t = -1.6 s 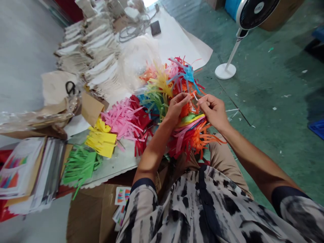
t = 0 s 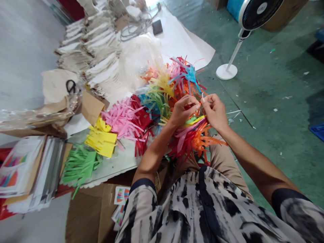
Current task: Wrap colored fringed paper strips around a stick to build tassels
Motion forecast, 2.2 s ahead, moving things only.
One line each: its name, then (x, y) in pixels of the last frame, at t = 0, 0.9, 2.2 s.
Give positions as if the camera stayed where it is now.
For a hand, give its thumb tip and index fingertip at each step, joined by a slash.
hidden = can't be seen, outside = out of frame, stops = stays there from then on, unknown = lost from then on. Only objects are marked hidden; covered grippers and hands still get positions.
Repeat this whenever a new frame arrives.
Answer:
multicolored tassel bunch on white stick: (192, 134) (197, 127) (194, 132)
red paper tassel: (182, 77) (185, 76) (171, 93)
left hand: (204, 105)/(198, 108) (207, 77)/(203, 75) (189, 77)/(188, 90)
right hand: (202, 98)/(202, 104) (216, 91)/(213, 100) (213, 93)/(209, 100)

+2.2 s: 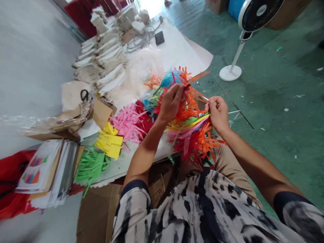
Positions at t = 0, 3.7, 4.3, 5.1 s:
red paper tassel: (170, 98) (174, 96) (183, 88) (191, 95)
blue paper tassel: (168, 81) (168, 81) (168, 81) (177, 76)
left hand: (184, 84)/(186, 94) (189, 87)/(193, 88) (206, 90)/(212, 91) (177, 78)/(184, 77)

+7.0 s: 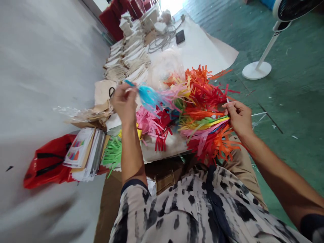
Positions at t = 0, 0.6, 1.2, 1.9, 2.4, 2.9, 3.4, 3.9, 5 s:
multicolored tassel bunch on white stick: (210, 134) (210, 133) (213, 134) (212, 135) (211, 134) (212, 135) (212, 135) (211, 135) (217, 131)
red paper tassel: (212, 96) (212, 96) (212, 96) (212, 96) (212, 96) (212, 96) (212, 96) (206, 90) (208, 92)
blue paper tassel: (149, 97) (197, 100) (204, 109) (204, 110) (205, 110) (204, 112) (205, 112) (208, 116) (217, 113)
left hand: (144, 90)/(141, 89) (212, 86)/(208, 86) (228, 105)/(223, 106) (225, 102)/(220, 105) (226, 96)/(218, 102) (228, 104)/(219, 111) (226, 99)/(224, 102) (231, 105)/(233, 102) (235, 102)/(229, 99)
right hand: (226, 102)/(224, 110) (228, 100)/(223, 106) (227, 101)/(226, 103) (224, 103)/(225, 107) (227, 102)/(225, 110) (231, 101)/(226, 107) (227, 102)/(224, 110) (220, 108)/(219, 115) (240, 99)/(233, 102)

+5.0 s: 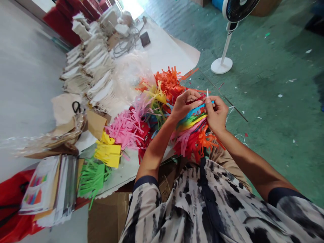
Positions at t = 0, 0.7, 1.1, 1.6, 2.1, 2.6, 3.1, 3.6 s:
multicolored tassel bunch on white stick: (194, 132) (194, 133) (193, 134) (193, 134) (192, 134) (200, 132) (202, 128) (205, 127)
red paper tassel: (176, 97) (176, 95) (177, 96) (182, 100) (195, 102) hidden hidden hidden
left hand: (204, 101)/(199, 99) (194, 96)/(196, 93) (196, 99)/(197, 95) (198, 100)/(200, 94) (198, 97)/(199, 98) (198, 100)/(199, 96) (204, 116)/(198, 108) (202, 123)/(201, 104)
right hand: (207, 98)/(203, 101) (201, 100)/(197, 103) (199, 101)/(197, 107) (201, 99)/(199, 106) (202, 100)/(199, 103) (205, 98)/(202, 103) unknown

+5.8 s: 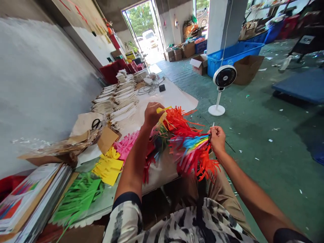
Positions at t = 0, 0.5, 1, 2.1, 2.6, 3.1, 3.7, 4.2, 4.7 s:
yellow paper tassel: (161, 116) (174, 109) (154, 120) (142, 124) (143, 124) (145, 123) (146, 124) stops
left hand: (163, 111)/(164, 110) (176, 97)/(175, 95) (143, 110)/(140, 111) (143, 114)/(134, 113) (143, 113)/(134, 111) (143, 113)/(137, 111) (143, 113)/(136, 111) (145, 112)/(138, 110) (146, 112)/(139, 110)

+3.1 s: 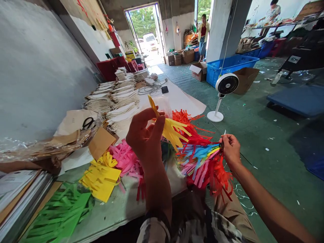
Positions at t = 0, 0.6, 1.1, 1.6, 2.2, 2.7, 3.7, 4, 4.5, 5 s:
yellow paper tassel: (172, 128) (172, 129) (173, 129) (174, 128) (176, 128) (175, 125) (170, 119) stops
left hand: (165, 114)/(156, 111) (164, 114)/(156, 111) (166, 113)/(158, 111) (167, 114)/(159, 110) (171, 111)/(164, 110) (173, 110)/(165, 109) stops

